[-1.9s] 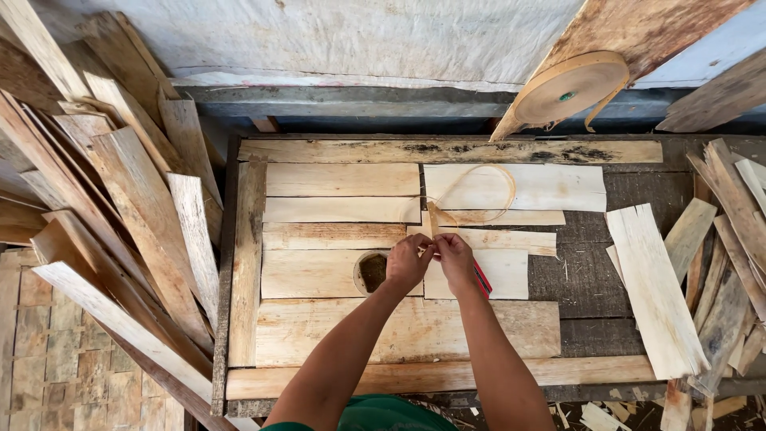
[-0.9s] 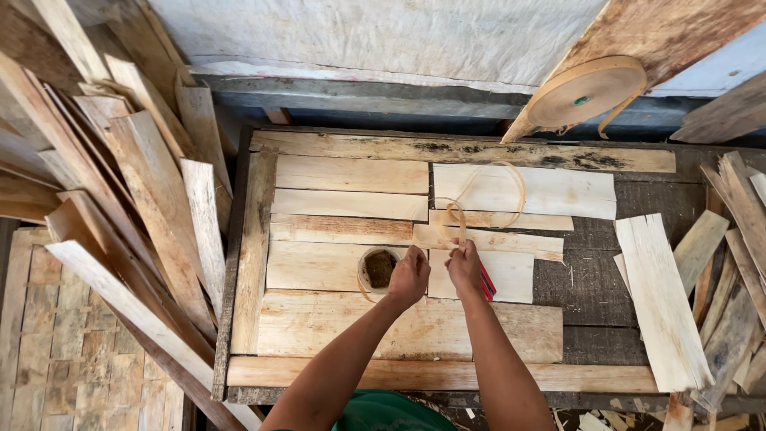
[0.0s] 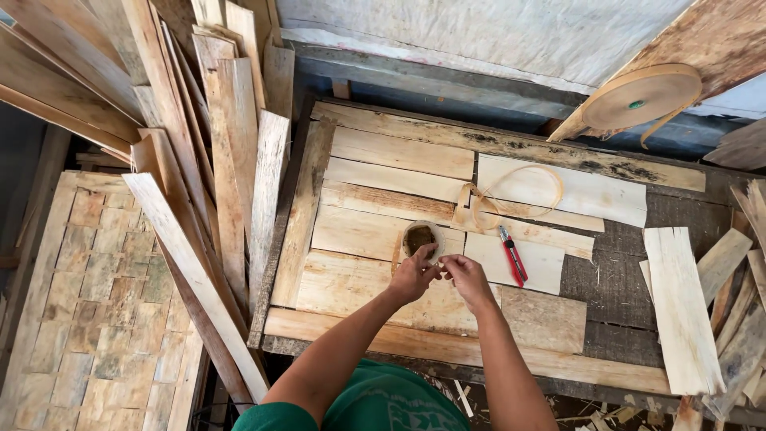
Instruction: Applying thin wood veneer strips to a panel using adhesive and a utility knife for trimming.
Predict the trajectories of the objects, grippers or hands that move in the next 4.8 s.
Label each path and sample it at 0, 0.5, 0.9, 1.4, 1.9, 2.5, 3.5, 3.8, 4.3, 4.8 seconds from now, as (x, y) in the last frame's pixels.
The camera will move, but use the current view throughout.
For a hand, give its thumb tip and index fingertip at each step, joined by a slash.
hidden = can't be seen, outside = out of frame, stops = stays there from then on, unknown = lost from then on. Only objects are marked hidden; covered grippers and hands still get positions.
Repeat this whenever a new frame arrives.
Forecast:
short strip of tan veneer tape: (397, 249) (411, 265) (411, 255) (413, 245) (417, 239) (418, 247) (435, 167) stops
plastic cup with brown sponge: (419, 241) (419, 241) (419, 241) (419, 241) (419, 241) (419, 241) (438, 170) stops
left hand: (437, 271)/(434, 246) (413, 272)/(413, 259) (404, 259)/(404, 256) (417, 250)/(415, 242) (409, 247)/(416, 257) (405, 249)/(401, 252) (425, 173)/(421, 179) (422, 175)/(418, 181) (425, 179)/(416, 194) (427, 185)/(415, 199)
right hand: (447, 259)/(440, 261) (423, 257)/(419, 261) (434, 252)/(428, 245) (423, 246)/(418, 242) (426, 241)/(424, 238) (437, 241)/(439, 243) (452, 162)/(453, 166) (457, 161)/(459, 165) (424, 180)/(468, 159) (424, 179)/(465, 162)

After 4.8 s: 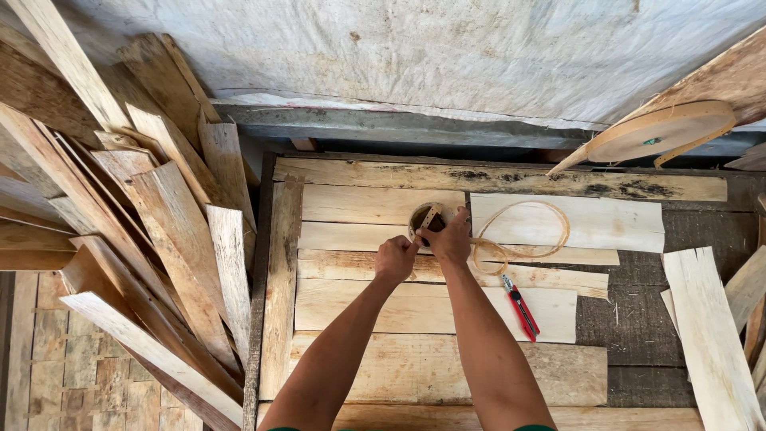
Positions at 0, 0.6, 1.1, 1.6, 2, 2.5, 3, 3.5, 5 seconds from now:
short strip of tan veneer tape: (426, 221) (409, 260) (410, 263) (414, 261) (411, 264) (395, 283) (341, 298) (311, 288) (305, 277)
left hand: (420, 241)/(409, 257) (397, 281)/(392, 299) (394, 292)/(390, 309) (392, 292)/(388, 309) (391, 296)/(390, 312) (378, 322)/(378, 327) (330, 340)/(329, 343) (309, 330)/(313, 332) (296, 313)/(294, 320)
right hand: (416, 233)/(460, 209) (421, 227)/(455, 218) (431, 219)/(453, 220) (442, 218)/(447, 220) (439, 225)/(445, 225) (418, 236)/(422, 235) (353, 251)/(357, 249) (312, 242)/(314, 242) (314, 235)/(315, 230)

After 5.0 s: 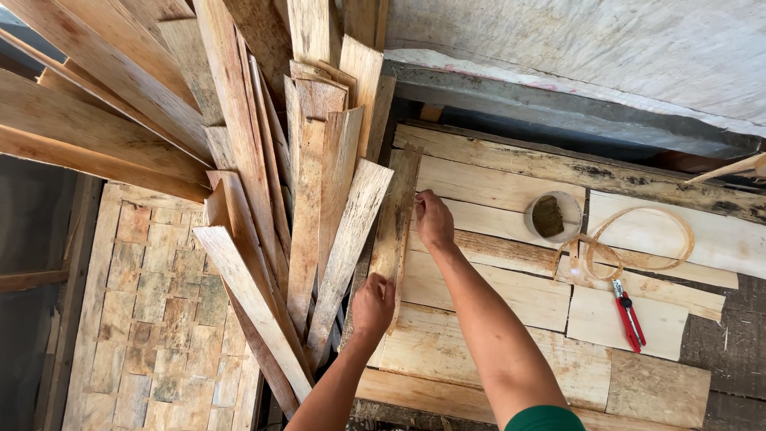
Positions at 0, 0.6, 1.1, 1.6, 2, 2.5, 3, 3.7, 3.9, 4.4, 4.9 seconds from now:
left hand: (391, 280)/(384, 286) (390, 253)/(397, 226) (390, 248)/(398, 231) stops
right hand: (419, 204)/(420, 198) (418, 214)/(425, 211) (408, 205)/(424, 212) (408, 208)/(424, 216) (404, 214)/(426, 216) (403, 219)/(425, 216) (403, 223)/(427, 214) (403, 228)/(425, 211) (404, 233)/(424, 211) (401, 246)/(418, 212) (404, 240)/(421, 214)

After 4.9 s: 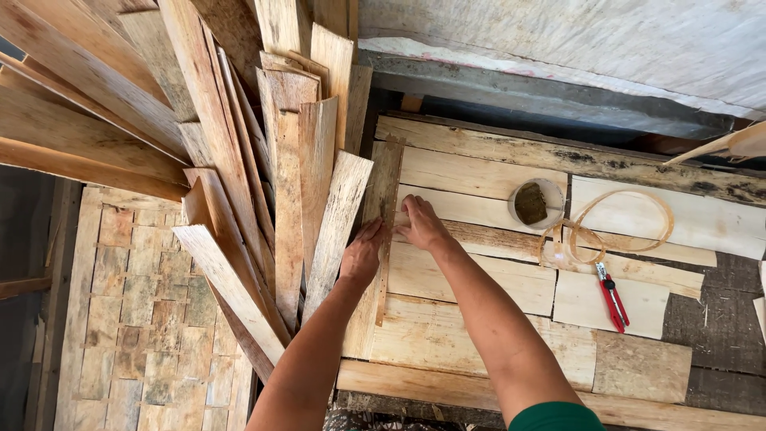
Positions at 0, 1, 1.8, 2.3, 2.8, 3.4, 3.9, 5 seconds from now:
left hand: (372, 243)/(384, 224) (379, 243)/(386, 221) (373, 243)/(380, 218) (384, 249)/(381, 220) (370, 289)/(364, 289) (384, 307)/(374, 303) (382, 310)/(378, 304) (389, 301)/(386, 309)
right hand: (390, 235)/(406, 208) (389, 210)/(408, 207) (392, 219)/(407, 206) (386, 257)/(399, 215) (382, 254)/(396, 215) (388, 250)/(401, 240) (388, 253)/(402, 249) (381, 259)/(403, 247)

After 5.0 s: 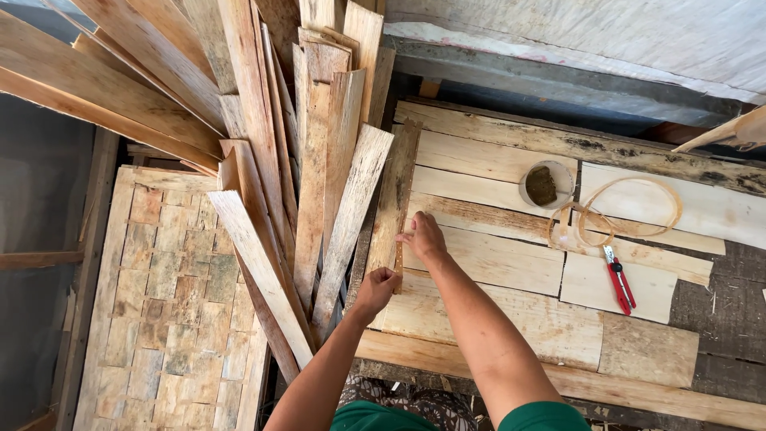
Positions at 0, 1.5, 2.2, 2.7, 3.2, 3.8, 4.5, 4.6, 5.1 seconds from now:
left hand: (401, 275)/(398, 284) (382, 282)/(372, 276) (387, 291)/(376, 283) (388, 289)/(374, 278) (387, 284)/(374, 275) (387, 289)/(373, 280) (389, 288)/(371, 275) (390, 286)/(372, 273) (429, 306)/(425, 284)
right hand: (395, 238)/(416, 226) (411, 263)/(421, 252) (425, 319)/(441, 286) (427, 315)/(442, 281) (427, 311)/(441, 279) (427, 317)/(441, 285) (428, 320)/(441, 286) (428, 320)/(442, 286) (437, 316)/(446, 287)

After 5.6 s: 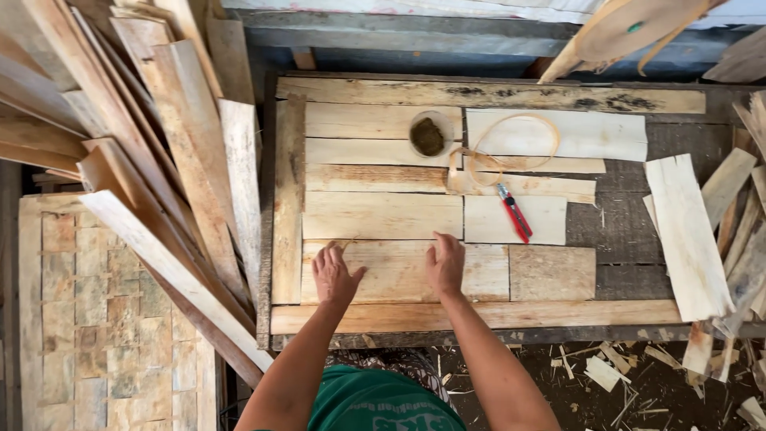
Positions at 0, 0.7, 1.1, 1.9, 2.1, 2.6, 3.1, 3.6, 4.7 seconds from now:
red utility knife: (513, 213) (504, 209) (465, 214) (329, 232) (328, 230) (328, 234) (328, 235) (326, 237) (363, 221)
right hand: (430, 248)/(433, 233) (499, 223)/(514, 205) (460, 225)/(471, 212) (345, 235)/(331, 224) (344, 236)/(332, 223) (346, 235)/(332, 225) (345, 236)/(330, 226) (345, 234)/(326, 227) (370, 229)/(364, 218)

